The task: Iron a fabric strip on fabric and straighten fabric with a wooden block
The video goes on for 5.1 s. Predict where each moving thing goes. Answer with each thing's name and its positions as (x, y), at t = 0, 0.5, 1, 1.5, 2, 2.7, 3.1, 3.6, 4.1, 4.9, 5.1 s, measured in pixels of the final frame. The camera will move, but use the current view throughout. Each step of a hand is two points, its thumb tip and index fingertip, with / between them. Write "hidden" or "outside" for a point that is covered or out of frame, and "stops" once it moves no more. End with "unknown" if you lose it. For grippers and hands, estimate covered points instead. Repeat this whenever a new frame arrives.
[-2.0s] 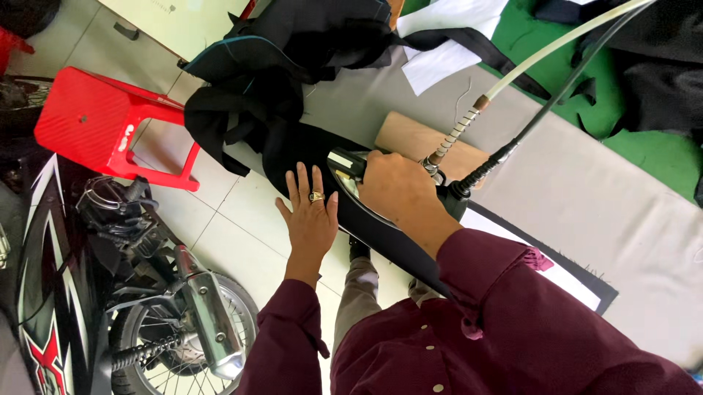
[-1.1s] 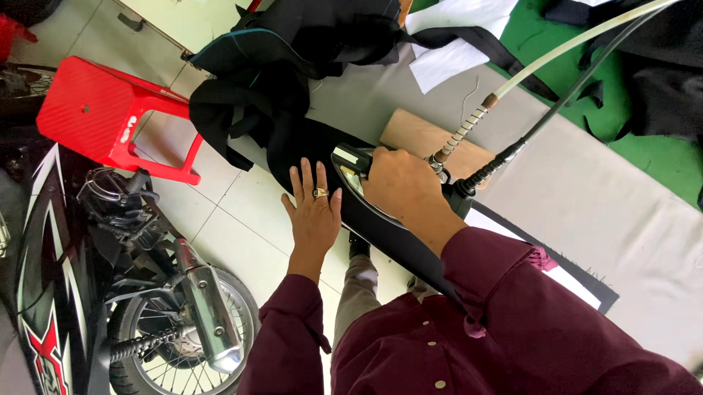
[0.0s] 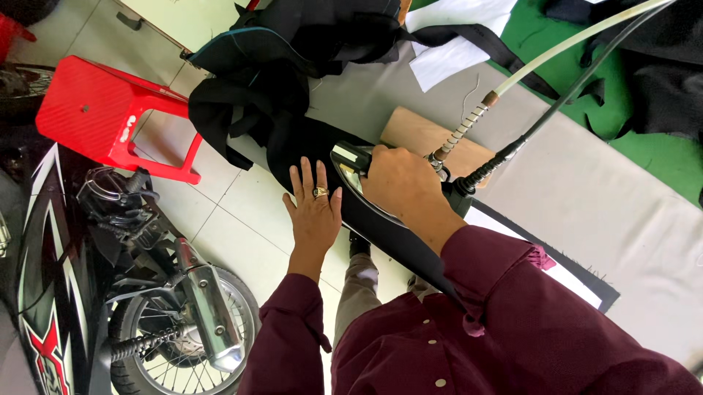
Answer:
steam iron with black handle: (399, 188) (399, 187) (396, 186) (418, 213) (484, 258) (477, 247) (519, 270) (550, 289) (550, 273) (574, 286) (593, 306)
wooden block: (437, 142) (437, 142) (437, 142) (437, 142) (438, 144) (362, 167) (406, 188) (437, 205) (440, 205) (456, 217) (477, 224)
left hand: (339, 189)/(321, 163) (339, 190)/(321, 163) (339, 190)/(321, 164) (337, 186)/(321, 162) (435, 170)/(465, 141) (358, 187)/(369, 156) (400, 209)/(420, 179) (434, 226)/(455, 196) (437, 226)/(457, 188) (457, 240)/(475, 202) (478, 247)/(500, 210)
right hand: (377, 175)/(386, 167) (379, 173)/(384, 168) (381, 165)/(384, 169) (403, 204)/(404, 209) (461, 254)/(467, 246) (460, 240)/(463, 236) (510, 247)/(515, 245) (538, 270)/(545, 270) (539, 252)/(544, 251) (566, 264)/(572, 258) (587, 286)/(591, 285)

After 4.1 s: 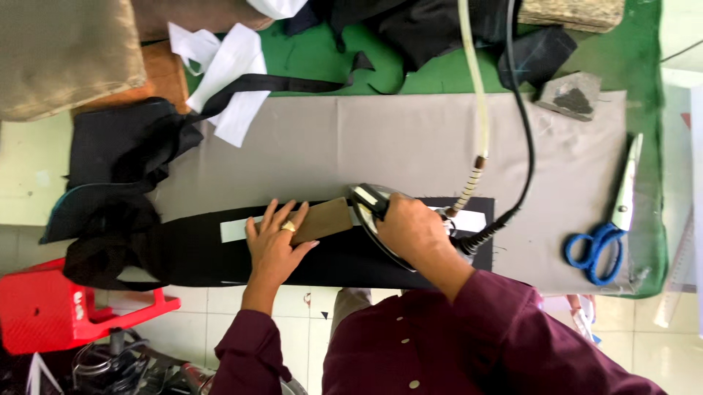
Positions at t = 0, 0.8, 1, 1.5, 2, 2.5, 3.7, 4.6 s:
steam iron with black handle: (404, 228) (421, 229) (449, 234) (481, 240) (481, 233) (432, 226) stops
wooden block: (306, 224) (323, 225) (342, 220) (380, 225) (352, 219) (302, 222) stops
left hand: (315, 242)/(308, 204) (334, 243)/(327, 205) (353, 239)/(350, 199) (389, 245)/(394, 206) (364, 236)/(362, 196) (316, 235)/(299, 200) stops
right hand: (380, 219)/(394, 212) (397, 218)/(411, 206) (427, 223)/(444, 216) (463, 228)/(480, 216) (460, 236)/(464, 221) (409, 231)/(416, 221) (407, 226)/(415, 216) (408, 226)/(415, 214)

